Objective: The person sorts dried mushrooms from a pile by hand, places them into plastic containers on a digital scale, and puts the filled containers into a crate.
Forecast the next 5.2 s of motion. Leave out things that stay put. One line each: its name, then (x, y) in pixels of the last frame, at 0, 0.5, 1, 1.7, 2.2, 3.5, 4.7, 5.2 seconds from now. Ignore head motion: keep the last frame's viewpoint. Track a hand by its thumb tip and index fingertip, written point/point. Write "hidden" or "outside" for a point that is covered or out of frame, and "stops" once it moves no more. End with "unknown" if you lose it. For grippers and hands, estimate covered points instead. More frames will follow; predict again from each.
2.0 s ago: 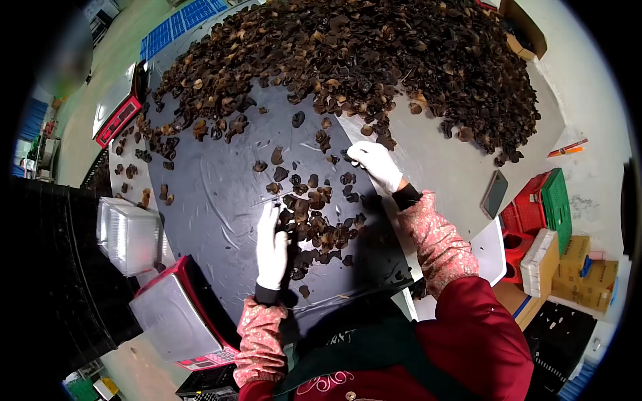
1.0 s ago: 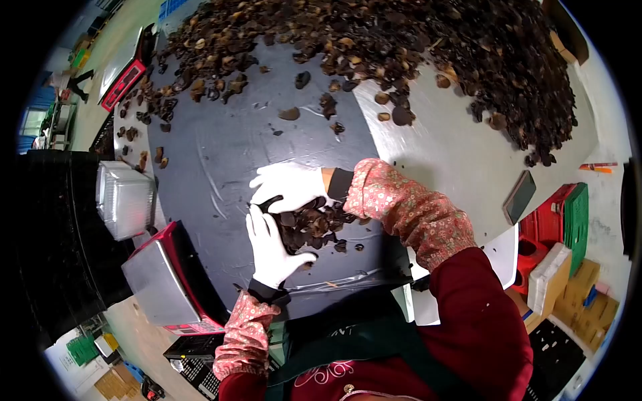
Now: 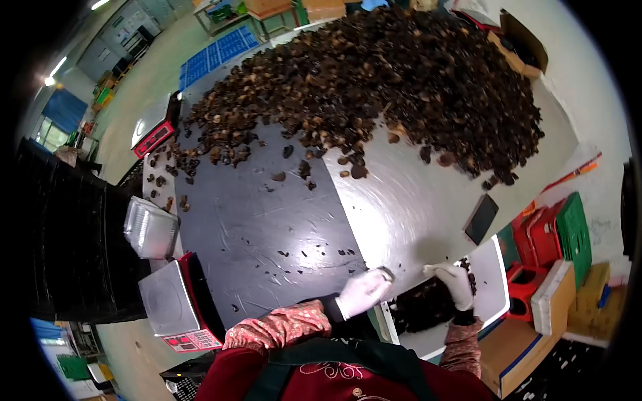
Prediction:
heap of dried mushrooms: hidden (262, 99) (251, 102) (261, 156) (269, 229) (281, 217) stops
left hand: (385, 286)/(386, 284) (202, 196)/(189, 195) (204, 120)/(201, 115) (232, 137)/(235, 132) (229, 232)/(223, 208) (241, 315)/(235, 311) (190, 316)/(190, 308) (199, 284)/(203, 275)
right hand: (435, 272)/(429, 268) (367, 155)/(377, 136) (288, 60)/(294, 51) (245, 123)/(242, 124) (275, 215)/(261, 205) (261, 325)/(258, 318) (217, 300)/(217, 304) (343, 322)/(344, 318)

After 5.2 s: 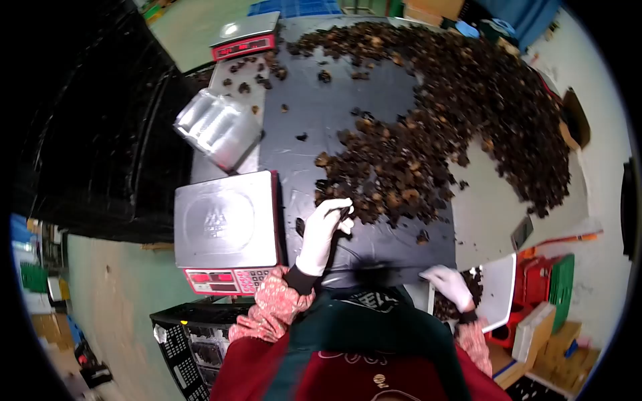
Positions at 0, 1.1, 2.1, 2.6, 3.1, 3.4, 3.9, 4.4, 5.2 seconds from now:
clear plastic clamshell container: hidden (220, 121) (215, 226) stops
handful of dried mushrooms: hidden hidden hidden hidden hidden hidden hidden (416, 224) (398, 216)
left hand: (338, 205)/(348, 196) (215, 122)/(215, 127) (320, 238)/(323, 224) (355, 226)/(352, 222) (393, 203)/(392, 193) (393, 204)/(390, 194) (406, 176)/(410, 162) (381, 189)/(377, 186) (360, 197)/(363, 194)
right hand: (441, 284)/(439, 282) (407, 247)/(399, 243) (380, 218)/(385, 190) (423, 224)/(427, 212) (420, 221)/(429, 200) (425, 183)/(428, 175) (442, 204)/(440, 203) (423, 244)/(435, 224) (407, 213)/(406, 205)

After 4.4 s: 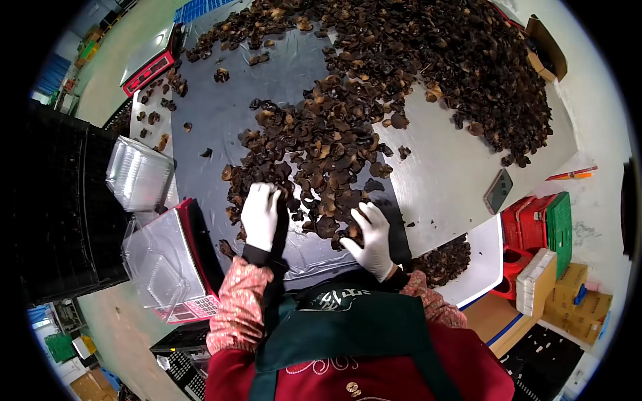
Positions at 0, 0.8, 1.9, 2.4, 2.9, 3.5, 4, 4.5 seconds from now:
handful of dried mushrooms: (331, 219) (304, 217) (148, 287) (150, 291) (154, 285) stops
left hand: (277, 191)/(271, 190) (244, 216)/(251, 208) (140, 308)/(132, 299) (160, 299)/(137, 289) (242, 258)/(222, 241) (247, 241)/(242, 235) (145, 311)/(139, 307) (160, 298)/(131, 289)
right hand: (347, 238)/(354, 214) (320, 207)/(315, 198) (136, 283)/(135, 279) (160, 290)/(145, 285) (285, 234)/(274, 223) (287, 219)/(279, 212) (255, 235)/(243, 220) (166, 249)/(169, 245)

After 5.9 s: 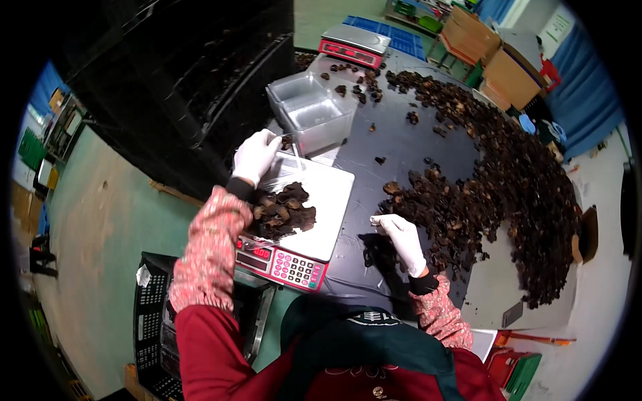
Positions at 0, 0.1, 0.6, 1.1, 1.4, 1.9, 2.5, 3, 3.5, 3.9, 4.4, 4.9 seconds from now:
clear plastic clamshell container: (281, 200) (281, 200) (281, 200) (281, 200) (281, 200) (281, 200) (281, 200) (275, 199) (275, 212) (290, 224) (214, 273) (212, 380)
handful of dried mushrooms: (282, 212) (282, 212) (282, 212) (282, 212) (282, 212) (282, 212) (282, 212) (278, 212) (277, 223) (289, 222) (212, 289) (212, 380)
left hand: (276, 141)/(270, 140) (287, 140)/(275, 141) (340, 246)/(338, 242) (375, 282)/(377, 276) (385, 275)/(384, 271) (370, 284)/(377, 271) (207, 255)/(214, 246) (251, 240)/(244, 224) (245, 249)/(243, 233) (256, 256)/(257, 241) (193, 332)/(193, 305) (204, 383)/(205, 384)
right hand: (384, 220)/(374, 221) (401, 233)/(392, 233) (380, 269)/(382, 252) (397, 244)/(397, 240) (406, 268)/(403, 255) (459, 297)/(458, 294) (436, 259)/(432, 254) (401, 249)/(399, 236) (312, 143)/(303, 160) (333, 233)/(332, 244) (269, 338)/(273, 342) (280, 325)/(275, 326)

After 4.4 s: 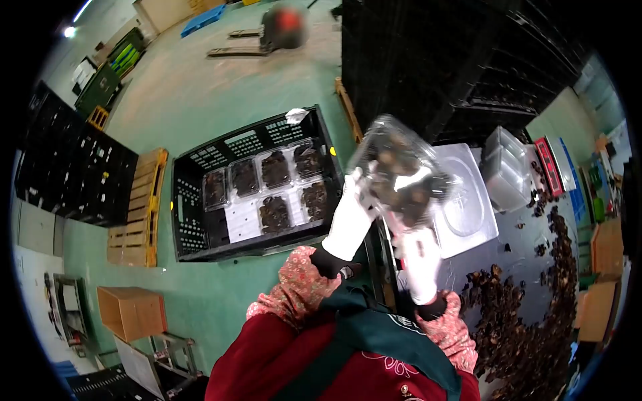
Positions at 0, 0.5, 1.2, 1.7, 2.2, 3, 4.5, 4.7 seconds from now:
clear plastic clamshell container: (401, 172) (234, 226) hidden hidden hidden hidden hidden hidden
clear plastic clamshell container: hidden hidden hidden (491, 170) (519, 146) (452, 209) (448, 192) (448, 192)
handful of dried mushrooms: (403, 175) (236, 226) hidden hidden hidden hidden hidden hidden
handful of dried mushrooms: hidden hidden hidden hidden hidden hidden (487, 254) (459, 205)
left hand: (348, 178)/(361, 168) (226, 219)/(223, 221) (464, 159)/(464, 164) (496, 176)/(496, 175) (520, 149)/(524, 140) (447, 233)/(462, 227) (451, 182)/(454, 183) (449, 188)/(455, 186)
right hand: (405, 238)/(402, 242) (380, 248)/(373, 244) (424, 276)/(421, 274) (411, 335)/(411, 334) (447, 343)/(456, 345) (451, 362)/(468, 373) (500, 250)/(495, 241) (461, 203)/(465, 196)

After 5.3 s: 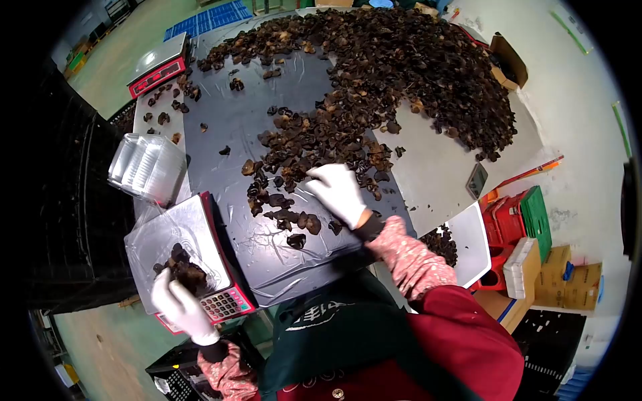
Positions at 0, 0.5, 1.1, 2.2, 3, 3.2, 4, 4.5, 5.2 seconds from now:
left hand: (189, 277)/(182, 265) (272, 201)/(252, 181) (272, 204)/(265, 190) (249, 217)/(247, 209) (255, 248)/(243, 239) (177, 299)/(165, 292) (169, 301)/(151, 289) (174, 296)/(152, 279) (275, 240)/(264, 230)
right hand: (319, 181)/(325, 167) (309, 238)/(302, 202) (295, 174)/(290, 167) (353, 240)/(352, 201) (290, 196)/(284, 188) (284, 198)/(278, 191) (178, 295)/(158, 291) (161, 264)/(153, 261) (326, 213)/(320, 207)

